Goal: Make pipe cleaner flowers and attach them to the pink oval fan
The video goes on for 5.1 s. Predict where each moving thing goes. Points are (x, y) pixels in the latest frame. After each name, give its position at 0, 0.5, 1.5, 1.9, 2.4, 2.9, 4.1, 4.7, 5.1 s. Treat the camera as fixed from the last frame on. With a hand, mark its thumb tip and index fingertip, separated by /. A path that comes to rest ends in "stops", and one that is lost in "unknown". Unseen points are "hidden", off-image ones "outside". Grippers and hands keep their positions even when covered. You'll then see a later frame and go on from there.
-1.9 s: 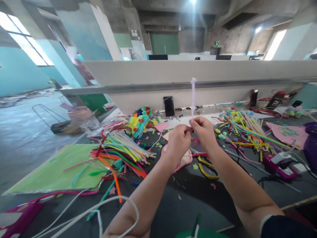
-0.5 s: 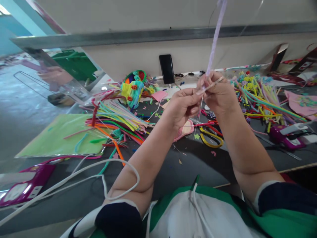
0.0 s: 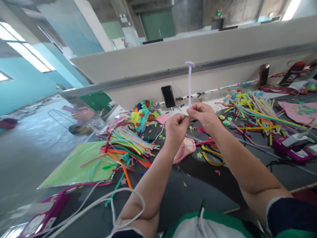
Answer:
lavender pipe cleaner stem with wire: (190, 87) (198, 92) (196, 91) (201, 89) (197, 93) (204, 90) (182, 93) (193, 90) (196, 97)
left hand: (190, 117)/(188, 124) (200, 121)/(197, 127) (188, 120)/(190, 124) (196, 119)/(193, 128) (198, 120)/(196, 126) (201, 125)/(197, 131) (189, 116)/(189, 122) (193, 119)/(194, 123) (198, 125)/(196, 131)
right hand: (187, 109)/(191, 113) (197, 110)/(197, 117) (186, 114)/(193, 117) (191, 114)/(196, 117) (196, 108)/(196, 115) (200, 112)/(200, 117) (191, 106)/(188, 110) (191, 111)/(192, 111) (197, 116)/(194, 120)

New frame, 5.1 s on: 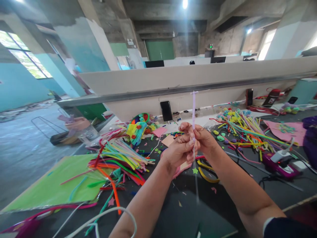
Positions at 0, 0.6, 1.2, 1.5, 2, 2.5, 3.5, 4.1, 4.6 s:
lavender pipe cleaner stem with wire: (194, 116) (196, 114) (188, 114) (194, 116) (190, 111) (179, 111) (197, 111) (195, 108) (191, 104)
left hand: (195, 141)/(193, 146) (193, 137)/(192, 142) (193, 135)/(189, 140) (196, 138)/(194, 142) (192, 134)/(189, 138) (187, 131)/(184, 137) (195, 140)/(194, 142) (194, 139)/(192, 142) (190, 132)/(188, 137)
right hand: (195, 132)/(191, 135) (192, 127)/(191, 129) (189, 127)/(191, 129) (193, 128)/(193, 129) (189, 127)/(189, 129) (185, 127)/(180, 129) (194, 131)/(191, 133) (193, 130)/(192, 132) (187, 128)/(188, 129)

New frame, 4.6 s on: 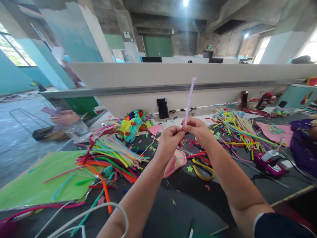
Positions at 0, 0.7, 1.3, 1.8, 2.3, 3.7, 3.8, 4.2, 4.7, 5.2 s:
lavender pipe cleaner stem with wire: (189, 101) (190, 105) (189, 98) (183, 101) (201, 105) (186, 109) (193, 108) (191, 110) (167, 101) (196, 103)
left hand: (186, 130)/(185, 135) (192, 137)/(190, 139) (189, 132)/(187, 138) (183, 130)/(181, 136) (190, 135)/(187, 141) (189, 131)/(185, 137) (189, 132)/(187, 137) (195, 136)/(192, 141) (168, 127)/(169, 130) (192, 136)/(188, 140)
right hand: (184, 126)/(184, 127) (190, 130)/(187, 130) (187, 128)/(188, 128) (185, 121)/(180, 125) (192, 125)/(191, 128) (185, 124)/(186, 126) (188, 123)/(187, 125) (194, 127)/(191, 129) (175, 135)/(178, 141) (188, 126)/(192, 132)

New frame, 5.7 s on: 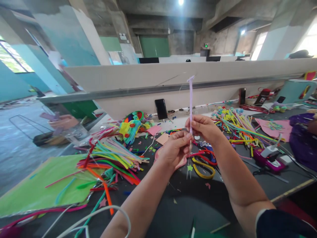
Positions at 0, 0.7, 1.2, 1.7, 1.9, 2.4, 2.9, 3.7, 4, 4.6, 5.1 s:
lavender pipe cleaner stem with wire: (191, 106) (204, 114) (189, 107) (202, 117) (187, 115) (178, 111) (181, 110) (198, 105) (198, 105) (197, 104) (199, 109)
pink oval fan: (166, 159) (166, 159) (166, 159) (166, 159) (166, 159) (166, 159) (166, 159) (166, 159) (170, 157) (163, 127) (184, 122)
left hand: (194, 136)/(190, 141) (199, 148)/(196, 153) (193, 135)/(187, 140) (205, 157)/(202, 161) (202, 147)/(200, 152) (186, 135)/(183, 140) (196, 142)/(191, 145) (189, 159)/(190, 154) (187, 153)/(190, 152) (134, 119)/(130, 115) (158, 124)/(155, 122)
right hand: (191, 123)/(188, 128) (202, 129)/(198, 136) (188, 121)/(189, 124) (204, 133)/(200, 139) (194, 126)/(190, 134) (198, 113)/(196, 118) (185, 125)/(186, 127) (200, 114)/(196, 114) (200, 113)/(196, 114) (196, 115)/(195, 115) (193, 114)/(193, 113)

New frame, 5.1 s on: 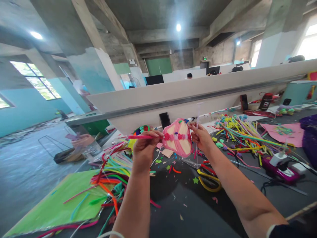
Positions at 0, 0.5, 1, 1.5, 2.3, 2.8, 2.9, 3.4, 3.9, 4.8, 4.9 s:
lavender pipe cleaner stem with wire: (198, 121) (225, 107) (223, 104) (211, 106) (193, 109) (189, 109) (189, 109) (192, 113) (191, 112) (195, 118) (195, 118)
pink oval fan: (178, 138) (205, 134) (207, 132) (194, 128) (188, 127) (185, 127) (184, 129) (186, 135) stops
left hand: (160, 138)/(157, 137) (185, 145)/(183, 137) (195, 148)/(196, 148) (189, 143)/(190, 140) (188, 142)/(187, 138) (186, 141)/(184, 136) (186, 141)/(184, 136) (184, 140)/(184, 138) (184, 140)/(184, 137) (179, 139)/(178, 137) (179, 139)/(179, 137)
right hand: (193, 126)/(193, 125) (216, 116)/(212, 116) (219, 113)/(210, 115) unknown

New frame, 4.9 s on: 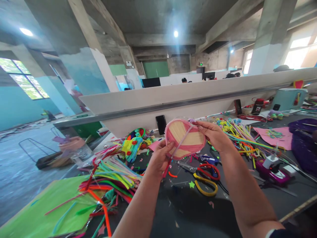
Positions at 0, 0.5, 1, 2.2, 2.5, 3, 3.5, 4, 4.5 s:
lavender pipe cleaner stem with wire: (192, 122) (190, 123) (189, 124) (189, 126) (187, 128) (186, 133) stops
pink oval fan: (185, 138) (183, 140) (182, 141) (182, 141) (182, 144) (180, 147) (181, 146) (182, 147) (184, 148)
left hand: (175, 143)/(175, 140) (174, 143)/(175, 140) (172, 144)/(174, 140) (171, 141)/(172, 137) (175, 148)/(177, 141) (176, 148)/(176, 143) (177, 148)/(177, 143) (178, 148)/(178, 141) (179, 148)/(180, 142)
right hand: (197, 127)/(193, 123) (196, 129)/(191, 120) (194, 132)/(190, 122) (194, 137)/(189, 125) (192, 137)/(187, 126) (191, 137)/(186, 131) (190, 133)/(188, 135) (191, 134)/(186, 131) (190, 136)/(185, 134)

